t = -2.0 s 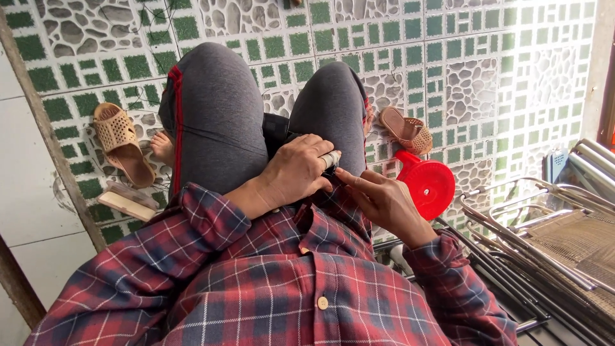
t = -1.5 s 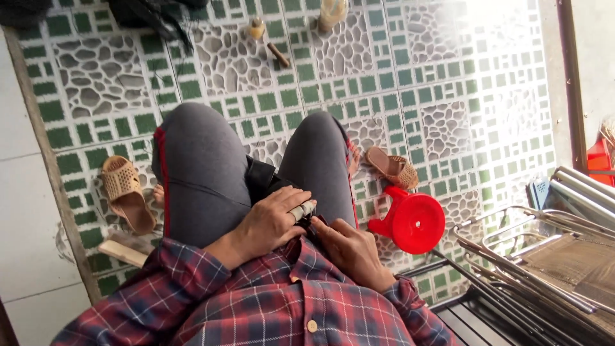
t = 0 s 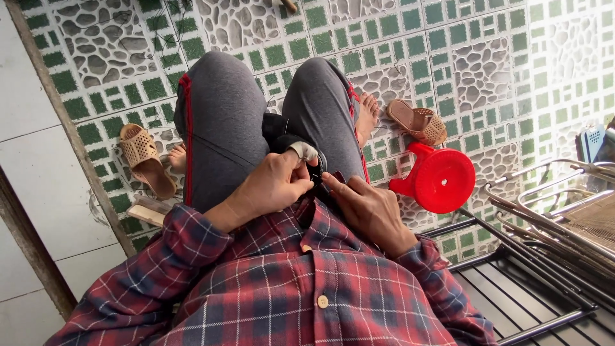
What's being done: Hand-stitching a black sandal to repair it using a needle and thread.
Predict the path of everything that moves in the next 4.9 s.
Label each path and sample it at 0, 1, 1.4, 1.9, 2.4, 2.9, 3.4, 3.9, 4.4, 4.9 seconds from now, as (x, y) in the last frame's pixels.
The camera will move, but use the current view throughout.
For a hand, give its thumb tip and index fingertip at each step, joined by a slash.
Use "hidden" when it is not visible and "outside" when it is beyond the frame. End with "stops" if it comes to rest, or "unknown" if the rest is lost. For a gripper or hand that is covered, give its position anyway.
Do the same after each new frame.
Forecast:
black sandal: (293, 144) (288, 147) (291, 145) (290, 147) (285, 147) (275, 146) (298, 139) stops
wooden-handled stitching awl: (327, 185) (354, 193) (361, 184) (343, 202) (323, 191) (555, 150) (454, 166) (344, 182) (338, 174) (349, 185)
left hand: (309, 184)/(311, 170) (306, 184)/(307, 180) (313, 177)/(315, 174) (320, 187)/(314, 191) (305, 174)/(305, 178) (297, 171)/(301, 158) (328, 178)/(321, 150) (330, 177)/(324, 150) (331, 177)/(322, 149) (324, 183)/(319, 154)
right hand: (340, 193)/(325, 173) (323, 193)/(326, 187) (338, 190)/(341, 185) (320, 203)/(322, 198) (326, 201)/(321, 185) (581, 129)/(575, 121) (363, 174)/(351, 167) (341, 193)/(338, 183) (338, 182)/(335, 183) (351, 194)/(353, 183)

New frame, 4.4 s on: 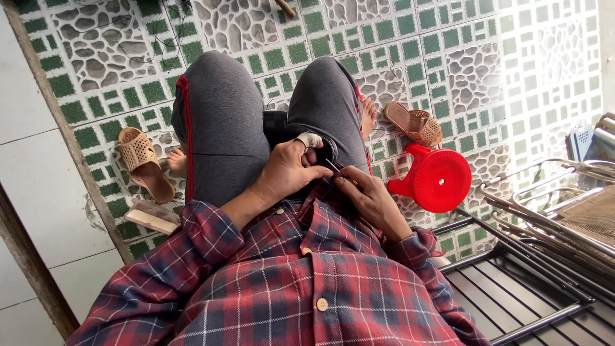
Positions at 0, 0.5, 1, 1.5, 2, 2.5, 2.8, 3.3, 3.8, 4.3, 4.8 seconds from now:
black sandal: (300, 136) (297, 138) (293, 148) (279, 164) (279, 164) (279, 164) (279, 164) (282, 136) (278, 139) (271, 139) (275, 136)
wooden-handled stitching awl: (338, 173) (349, 184) (348, 175) (352, 175) (350, 174) hidden hidden hidden hidden hidden hidden
black thread: (231, 155) (235, 156) (298, 145) (335, 137) (339, 132) (267, 151) (260, 148) (220, 134) stops
left hand: (331, 176)/(322, 149) (324, 182)/(319, 154) (311, 180)/(294, 178) (320, 98)/(328, 123) (330, 89)/(330, 115) (152, 71)/(173, 91) (211, 115)/(204, 101) (327, 187)/(318, 151) (329, 192)/(326, 155) (327, 195)/(324, 158) (315, 188)/(312, 165)
right hand: (338, 181)/(335, 182) (352, 193)/(353, 182) (332, 181)/(337, 171) (327, 184)/(328, 183) (326, 183)/(327, 184) (348, 188)/(342, 162) (339, 194)/(328, 169) (341, 189)/(328, 166) (354, 186)/(333, 173) (338, 191)/(327, 178) (335, 194)/(323, 177)

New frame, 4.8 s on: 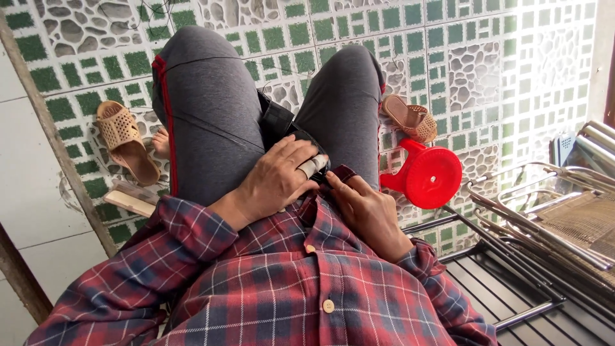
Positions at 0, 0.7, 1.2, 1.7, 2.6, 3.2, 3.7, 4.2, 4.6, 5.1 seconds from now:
black sandal: (287, 130) (299, 140) (296, 136) (285, 132) (293, 141) (293, 139) (294, 137) (296, 172) stops
wooden-handled stitching awl: hidden (326, 176) (324, 174) (328, 184) (336, 204) (338, 196) (339, 188) (340, 182) (343, 185) (355, 190)
black thread: (221, 130) (227, 137) (230, 135) (239, 142) (221, 156) (219, 159) (260, 152) (297, 145) (325, 140) (287, 144)
left hand: (317, 184)/(316, 161) (305, 193)/(296, 192) (316, 179)/(307, 175) (310, 171)/(313, 154) (317, 188)/(309, 191) (297, 168)/(295, 173) (303, 182)/(301, 165) (295, 141)/(299, 144) (333, 83)/(329, 96) (325, 134)/(327, 147)
right hand: (337, 193)/(327, 175) (336, 188)/(326, 170) (339, 188)/(328, 171) (379, 206)/(364, 185) (316, 213)/(319, 202) (381, 178)/(367, 163) (522, 168)/(519, 155) (319, 186)/(323, 180) (317, 193)/(320, 188) (329, 200)/(331, 197)

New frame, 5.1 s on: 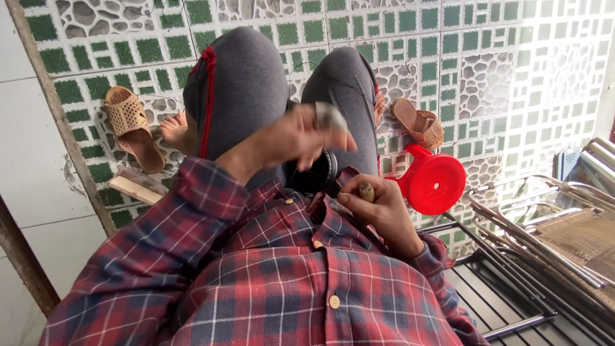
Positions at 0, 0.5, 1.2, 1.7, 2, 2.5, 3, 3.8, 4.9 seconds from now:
black sandal: (313, 173) (313, 173) (302, 130) (300, 127) (298, 129) (307, 132) (308, 131) (303, 128) (305, 133)
wooden-handled stitching awl: (366, 191) hidden hidden hidden hidden (335, 183) hidden hidden (342, 195)
black thread: (301, 140) (267, 140) (242, 123) (242, 123) (242, 123) (242, 123) (247, 132) (252, 130) (245, 127)
left hand: (342, 133)/(343, 146) (157, 68)/(142, 68) (330, 191)/(332, 157) (330, 193)/(336, 161) (332, 192)/(335, 162) (315, 177)/(310, 181) (330, 182)/(330, 179) (323, 184)/(326, 164) (320, 185)/(311, 190)
right hand: (339, 200)/(342, 197) (351, 201)/(343, 175) (353, 199)/(341, 173) (361, 195)/(341, 176) (353, 195)/(338, 178) (348, 197)/(338, 177) (351, 192)/(338, 177) (373, 206)/(356, 184) (339, 207)/(339, 192)

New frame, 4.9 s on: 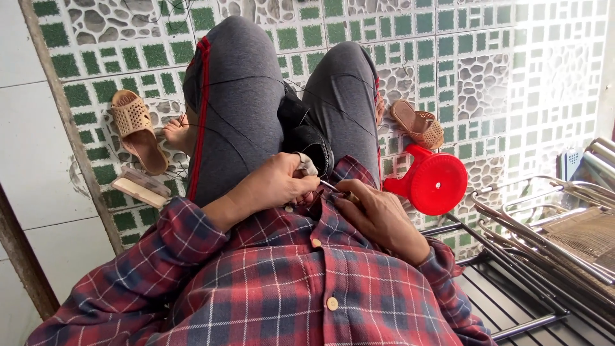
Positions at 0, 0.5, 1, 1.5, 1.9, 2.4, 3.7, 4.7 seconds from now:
black sandal: (305, 133) (307, 135) (305, 129) (308, 150) (309, 145) (308, 141) (314, 169) (303, 125)
wooden-handled stitching awl: (341, 193) hidden hidden hidden (352, 180) (364, 185) (377, 189) hidden
black thread: (245, 125) (340, 107) (249, 116) (246, 122) (302, 156) (319, 159) hidden (252, 123)
left hand: (320, 184)/(310, 189) (315, 176)/(314, 177) (305, 168)/(305, 157) (295, 151)/(304, 145) (245, 128)/(246, 130) (303, 172)/(301, 178) (344, 145)/(339, 148) (318, 173)/(326, 161)
right hand: (338, 205)/(339, 190) (486, 157)/(477, 159) (501, 170)/(528, 139) (537, 180)/(548, 159) (338, 186)/(343, 172) (332, 187)/(337, 183) (348, 196)/(351, 194) (359, 201)/(354, 172)

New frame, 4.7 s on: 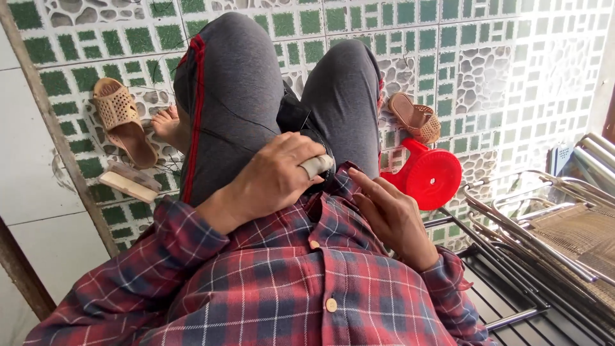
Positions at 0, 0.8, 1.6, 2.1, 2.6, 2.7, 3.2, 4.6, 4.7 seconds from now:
wooden-handled stitching awl: hidden hidden hidden hidden hidden hidden (326, 173) (386, 210) (377, 203)
black thread: (245, 120) hidden (235, 128) (235, 128) (235, 128) (235, 128) (237, 121) (241, 129) (242, 130)
left hand: (315, 174)/(323, 161) (330, 193)/(325, 158) (333, 195)/(333, 162) (334, 198)/(335, 164) (331, 194)/(334, 164) (329, 191)/(335, 164) (305, 175)/(290, 175) (311, 162)/(311, 157) (303, 172)/(301, 166)
right hand: (357, 203)/(352, 172) (351, 199)/(338, 172) (359, 198)/(342, 174) (359, 195)/(340, 179) (349, 194)/(337, 178) (349, 194)/(337, 179) (342, 186)/(330, 170) (369, 214)/(362, 188) (356, 211)/(355, 185)

